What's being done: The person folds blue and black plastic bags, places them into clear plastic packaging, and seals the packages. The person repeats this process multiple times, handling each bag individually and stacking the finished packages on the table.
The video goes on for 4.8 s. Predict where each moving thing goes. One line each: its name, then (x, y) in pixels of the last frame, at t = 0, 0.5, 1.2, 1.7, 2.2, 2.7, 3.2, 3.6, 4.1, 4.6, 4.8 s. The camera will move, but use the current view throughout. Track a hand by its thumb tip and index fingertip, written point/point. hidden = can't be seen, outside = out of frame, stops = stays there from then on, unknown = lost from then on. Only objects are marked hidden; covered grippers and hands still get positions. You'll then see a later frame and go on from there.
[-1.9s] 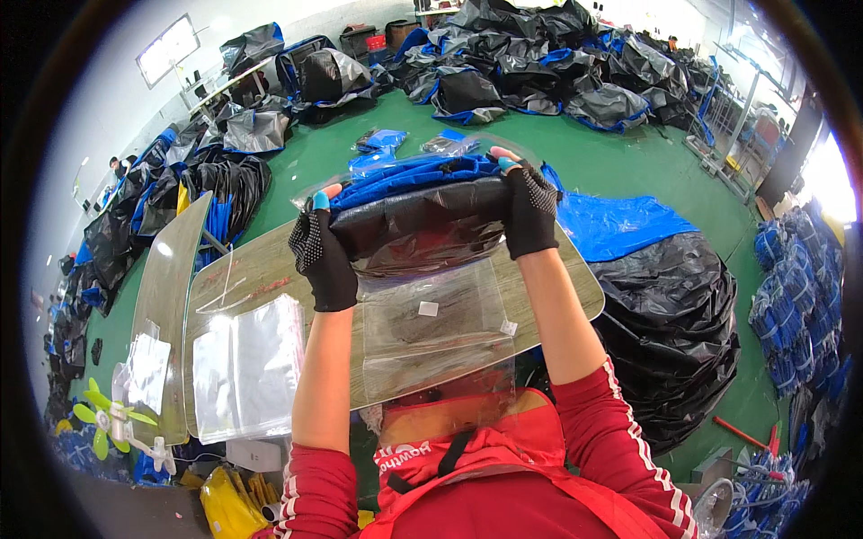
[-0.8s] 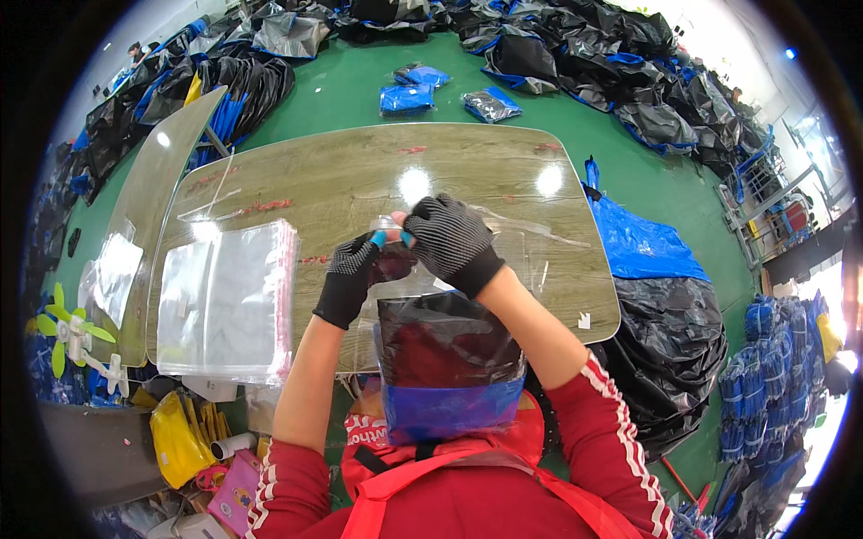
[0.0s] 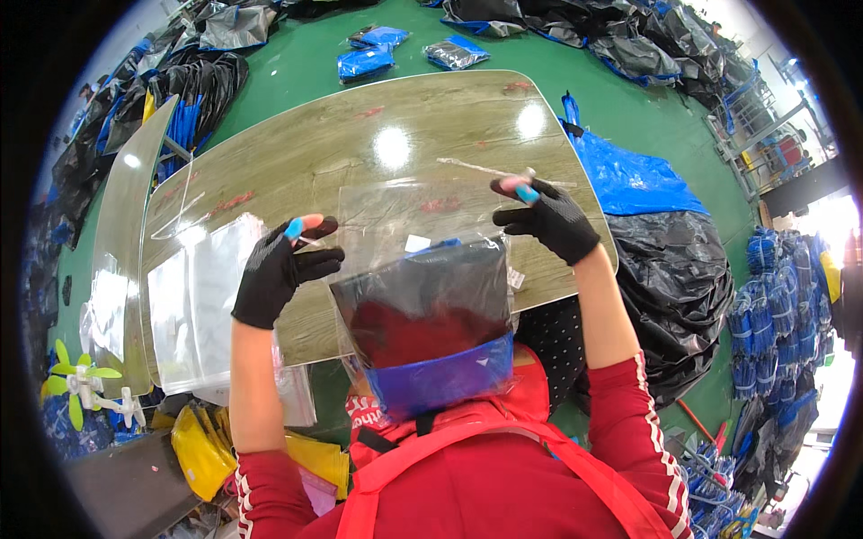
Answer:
folded blue and black bag in clear packaging: (429, 321) (418, 333) (362, 167) (425, 63) stops
blue and black bag with black handles: (654, 222) (654, 222) (654, 222) (656, 221) (689, 228) (575, 261) (492, 242) (459, 272) (435, 290) (453, 246) (449, 229)
clear plastic sleeve with white label: hidden hidden (336, 252) (359, 223) (392, 213) hidden hidden hidden hidden hidden hidden
left hand: (292, 234)/(319, 233) (374, 278)/(384, 247) (301, 255)/(287, 236) (321, 250)/(311, 226) (338, 185)/(371, 186) (308, 155)/(329, 129) (237, 202)/(230, 195) (448, 264)/(445, 242) (491, 323)/(499, 288) (436, 277)/(416, 218) (470, 287)/(469, 229)
right hand: (528, 204)/(509, 204) (492, 248)/(488, 219) (482, 82)/(479, 82) (599, 251)/(603, 246) (635, 358)/(628, 345) (671, 287)/(684, 288) (638, 249)/(645, 247) (601, 282)/(599, 247) (530, 276)/(516, 262) (663, 187)/(654, 174) (597, 164)/(588, 154)

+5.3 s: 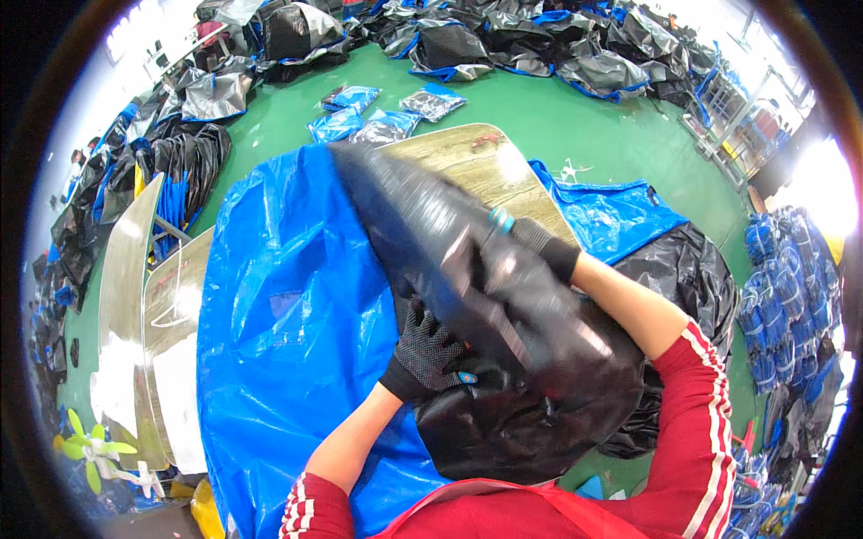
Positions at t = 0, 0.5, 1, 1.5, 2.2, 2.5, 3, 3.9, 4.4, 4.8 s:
blue and black bag with black handles: (391, 330) (414, 300) (408, 280) (414, 284) (433, 295) (423, 307) (402, 308) (423, 400) stops
left hand: (468, 378)/(476, 334) (353, 258)/(354, 227) (245, 180)/(239, 168) (523, 333)/(522, 281) (526, 323)/(511, 278) (521, 322)/(509, 277) (455, 351)/(446, 308) (258, 444)/(257, 416) (224, 415)/(227, 404) (257, 329)/(235, 298)
right hand: (487, 241)/(480, 230) (586, 137)/(593, 123) (607, 135)/(618, 137) (514, 94)/(520, 82) (590, 225)/(590, 196) (566, 234)/(580, 216) (484, 104)/(490, 66) (580, 412)/(561, 392) (517, 344)/(525, 294) (513, 338)/(522, 293)

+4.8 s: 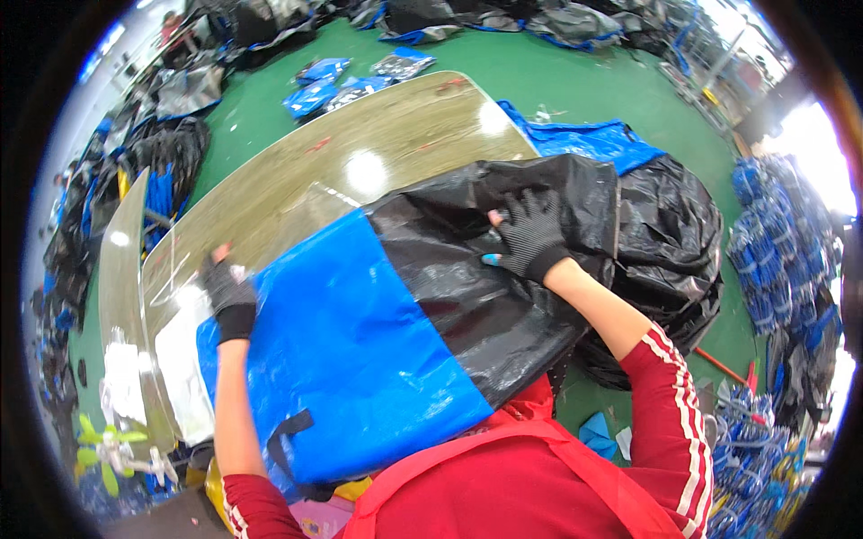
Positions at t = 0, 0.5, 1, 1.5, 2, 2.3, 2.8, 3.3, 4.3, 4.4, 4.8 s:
blue and black bag with black handles: (411, 317) (422, 325) (439, 296) (402, 277) (371, 294) (362, 288) (389, 281) (407, 270) (329, 295) stops
left hand: (247, 276)/(226, 249) (447, 266)/(442, 226) (506, 275)/(518, 249) (415, 302)/(432, 280) (238, 416)/(235, 409) (215, 378)/(224, 391) (436, 271)/(423, 224) (481, 273)/(457, 214) (352, 283)/(333, 249) (342, 292)/(330, 254) (202, 322)/(180, 319)
right hand: (489, 254)/(494, 210) (515, 191)/(532, 161) (562, 275)/(561, 259) (469, 201)/(473, 185) (478, 188)/(489, 176) (486, 166)/(501, 167) (482, 183)/(495, 182) (588, 194)/(584, 194) (335, 266)/(330, 225) (331, 278)/(332, 234) (295, 286)/(293, 246)

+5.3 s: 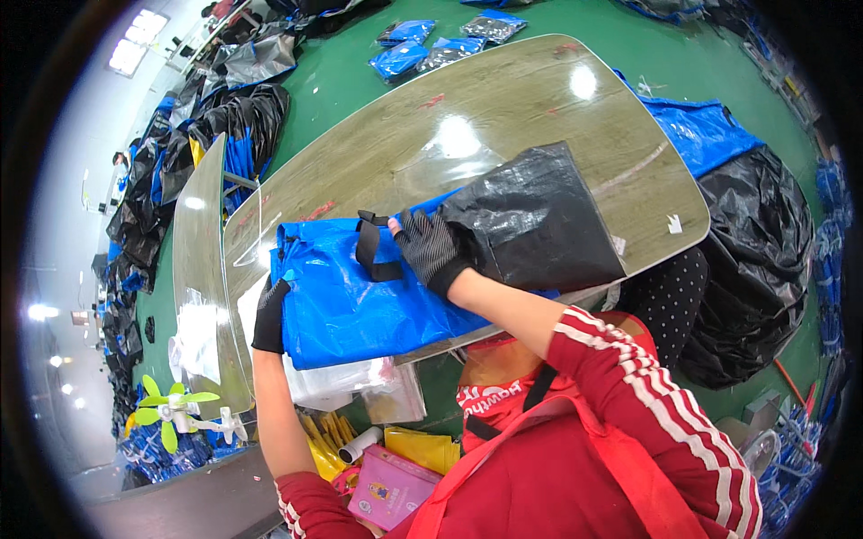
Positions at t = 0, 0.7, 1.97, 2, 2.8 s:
blue and black bag with black handles: (438, 263) (543, 240) (663, 227) (665, 228) (666, 285)
clear plastic sleeve with white label: (438, 168) (438, 168) (438, 168) (438, 168) (491, 209)
left hand: (283, 283)/(289, 271) (583, 208)/(568, 176) (597, 250)/(588, 214) (571, 248)/(560, 217) (531, 245)/(524, 241)
right hand: (413, 247)/(403, 226) (529, 376)/(504, 349) (704, 263)/(695, 241) (706, 264)/(697, 244) (721, 281)/(708, 244)

